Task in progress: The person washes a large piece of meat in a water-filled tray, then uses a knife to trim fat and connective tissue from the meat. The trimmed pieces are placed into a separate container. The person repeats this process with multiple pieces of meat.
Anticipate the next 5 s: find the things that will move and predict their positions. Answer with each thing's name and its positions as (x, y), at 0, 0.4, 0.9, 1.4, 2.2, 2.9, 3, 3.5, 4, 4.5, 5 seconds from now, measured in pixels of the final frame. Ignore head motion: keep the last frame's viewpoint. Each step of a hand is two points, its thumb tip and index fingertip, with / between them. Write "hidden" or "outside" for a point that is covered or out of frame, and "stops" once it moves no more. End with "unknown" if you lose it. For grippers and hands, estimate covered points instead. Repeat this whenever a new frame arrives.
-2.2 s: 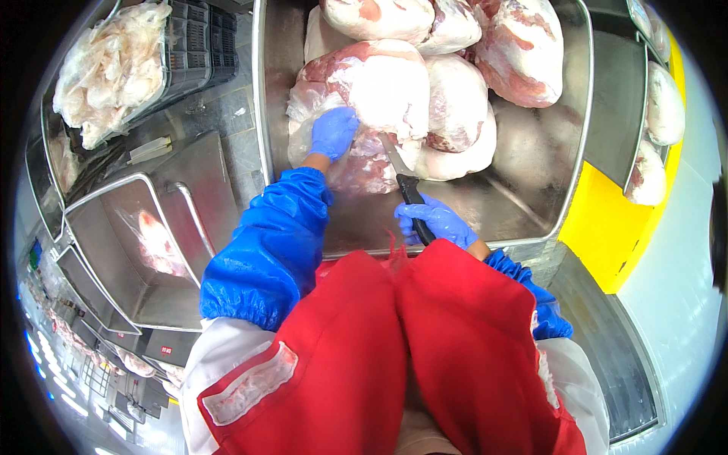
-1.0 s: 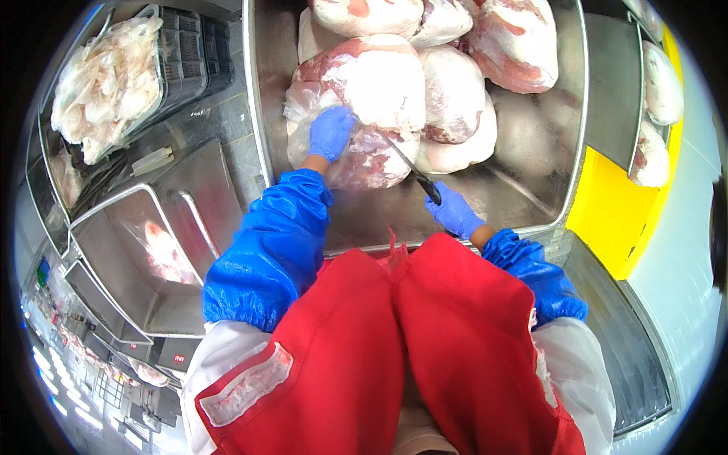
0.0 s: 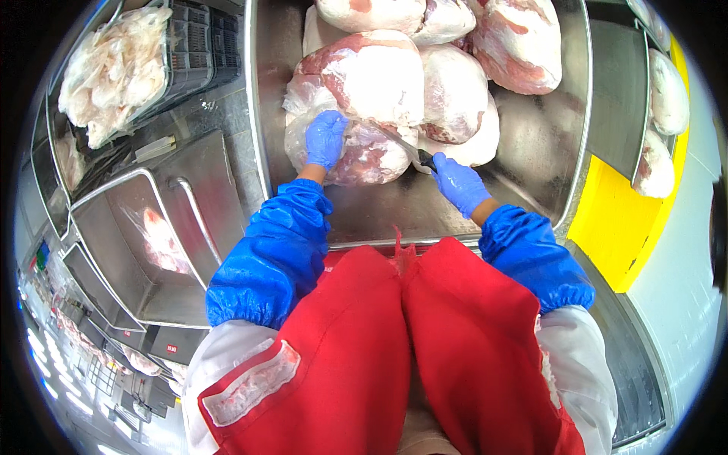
black-handled knife: (420, 154) (431, 152) (430, 140) (433, 158) (413, 154) (420, 155) (411, 157) (390, 138) (390, 164) (402, 151) (404, 165)
left hand: (344, 119)/(341, 120) (344, 114)/(342, 116) (339, 115)/(337, 113) (343, 111)/(344, 112) (346, 107)/(340, 104) (354, 109)/(353, 108) (358, 108)/(354, 106) (359, 106)/(356, 109) (353, 111)/(351, 109) (358, 115)/(352, 116) (345, 112)/(344, 115)
right hand: (439, 172)/(442, 166) (453, 165)/(454, 160) (449, 152)/(446, 145) (462, 176)/(457, 165) (436, 171)/(436, 157) (449, 193)/(439, 156) (434, 195)/(432, 168) (394, 165)/(403, 138) (394, 200)/(410, 164) (412, 201)/(409, 177) (419, 203)/(418, 171)

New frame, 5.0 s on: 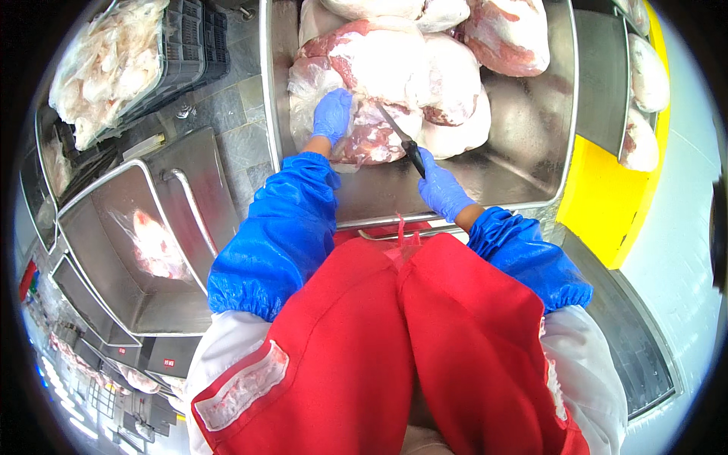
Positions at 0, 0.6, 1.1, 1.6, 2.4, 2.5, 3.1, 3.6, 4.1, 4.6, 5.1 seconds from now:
black-handled knife: (408, 144) (422, 142) (413, 147) (427, 141) (411, 141) (413, 141) (414, 144) (426, 143) (420, 147) (421, 149) (403, 115)
translucent whitish film of meat wrapping: (307, 93) (309, 90) (309, 92) (309, 90) (312, 89) (310, 89) (318, 95) (318, 106) (319, 100) (318, 91) (320, 97)
left hand: (349, 95)/(346, 99) (363, 96)/(352, 88) (356, 96)/(348, 93) (358, 98)/(344, 89) (357, 101)/(344, 80) (358, 102)/(353, 81) (320, 107)/(321, 107) (302, 125)/(307, 119) (322, 125)/(299, 110) (335, 111)/(328, 104) (339, 116)/(341, 112)
right hand: (426, 180)/(422, 150) (447, 180)/(439, 154) (426, 171)/(426, 147) (456, 171)/(450, 145) (430, 161)/(428, 149) (438, 162)/(435, 151) (429, 163)/(430, 152) (453, 175)/(453, 157) (446, 183)/(442, 151) (461, 184)/(445, 144) (442, 132)/(425, 108)

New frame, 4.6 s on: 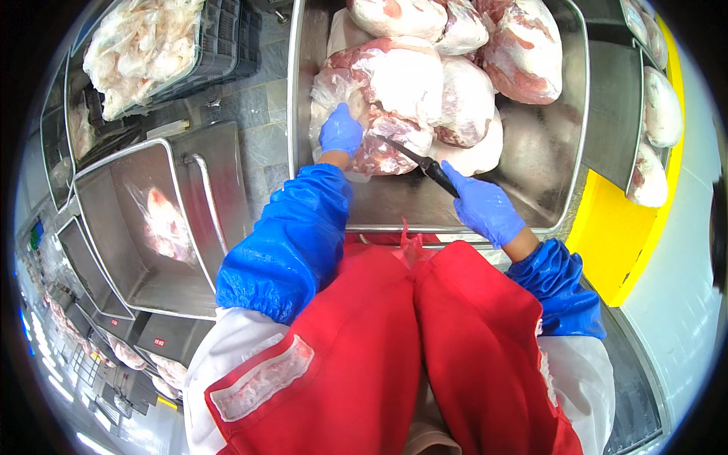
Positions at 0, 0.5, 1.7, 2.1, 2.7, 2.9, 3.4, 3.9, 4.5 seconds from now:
black-handled knife: (427, 164) (411, 129) (420, 144) (423, 146) (385, 136) (408, 156) (414, 144) (396, 125) (374, 114)
left hand: (352, 121)/(346, 114) (356, 126)/(358, 123) (348, 122)/(348, 110) (347, 118)/(351, 105) (352, 120)/(352, 103) (354, 120)/(356, 103) (344, 110)/(349, 95) stops
right hand: (461, 201)/(449, 161) (445, 148)/(432, 124) (453, 163)/(428, 144) (455, 169)/(431, 146) (406, 163)/(397, 139) (432, 189)/(420, 152) (442, 164)/(429, 141) (418, 126)/(415, 124) (402, 118)/(410, 114)

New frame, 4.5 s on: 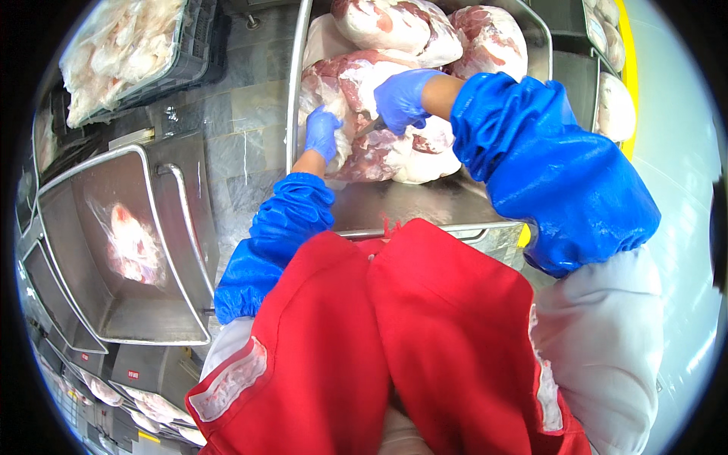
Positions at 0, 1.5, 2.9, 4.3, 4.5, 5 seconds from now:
black-handled knife: (374, 124) (413, 141) (375, 138) (421, 150) (406, 145) (403, 149)
left hand: (336, 118)/(334, 102) (344, 137)/(321, 112) (321, 132)/(325, 124) (321, 131)/(316, 123) stops
right hand: (402, 129)/(407, 125) (443, 156)/(421, 131) (396, 140)/(402, 138) (444, 171)/(432, 147) (431, 168)/(427, 158) (430, 164)/(412, 140)

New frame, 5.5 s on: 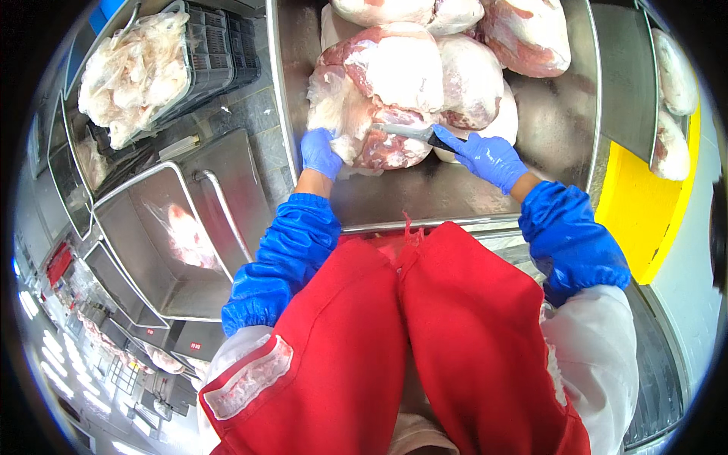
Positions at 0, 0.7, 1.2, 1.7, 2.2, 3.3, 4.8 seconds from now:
black-handled knife: (432, 135) (409, 140) (445, 159) (445, 161) (444, 135) (398, 104) (345, 61)
translucent whitish film of meat wrapping: (338, 111) (336, 115) (330, 123) (324, 132) (329, 148) (319, 190) (350, 95)
left hand: (329, 127)/(330, 112) (343, 160)/(331, 144) (324, 140)/(332, 135) (355, 142)/(357, 134) (346, 187)/(343, 178) (311, 252)/(310, 241) (358, 106)/(360, 110)
right hand: (465, 155)/(442, 130) (441, 165)/(426, 136) (472, 192)/(463, 155) (471, 184)/(460, 148) (479, 162)/(462, 119) (425, 108)/(405, 96) (372, 56)/(374, 55)

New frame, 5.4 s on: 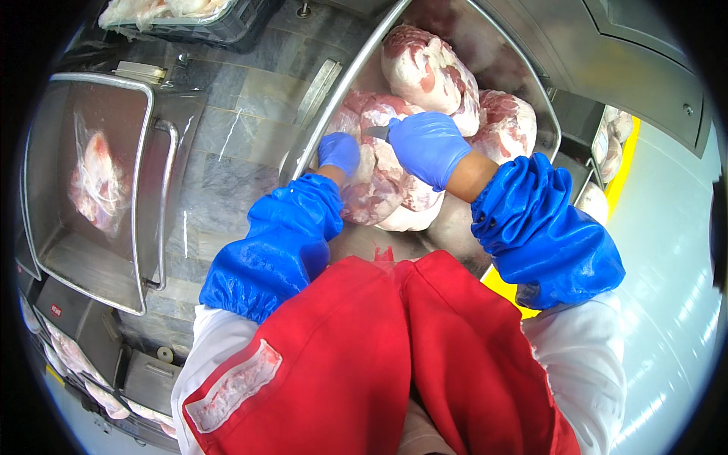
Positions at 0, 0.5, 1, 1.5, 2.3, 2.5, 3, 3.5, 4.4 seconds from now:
black-handled knife: (387, 133) (404, 136) (415, 138) (424, 137) (387, 144) (408, 144) (410, 136) (407, 109) (404, 121)
translucent whitish film of meat wrapping: (347, 136) (343, 132) (334, 135) (329, 132) (332, 134) (333, 133) (326, 128) stops
left hand: (348, 151)/(346, 153) (346, 149)/(344, 150) (338, 155)/(336, 154) (343, 155)/(348, 151) (337, 161)/(335, 156) (337, 161)/(335, 156) (342, 153)/(351, 140) (344, 153)/(349, 146) (338, 150)/(340, 122)
right hand: (404, 142)/(408, 139) (387, 155)/(383, 151) (438, 155)/(425, 131) (451, 156)/(437, 131) (400, 169)/(395, 141) (430, 165)/(418, 137) (434, 152)/(419, 130) (430, 116)/(416, 102) (432, 138)/(413, 114)

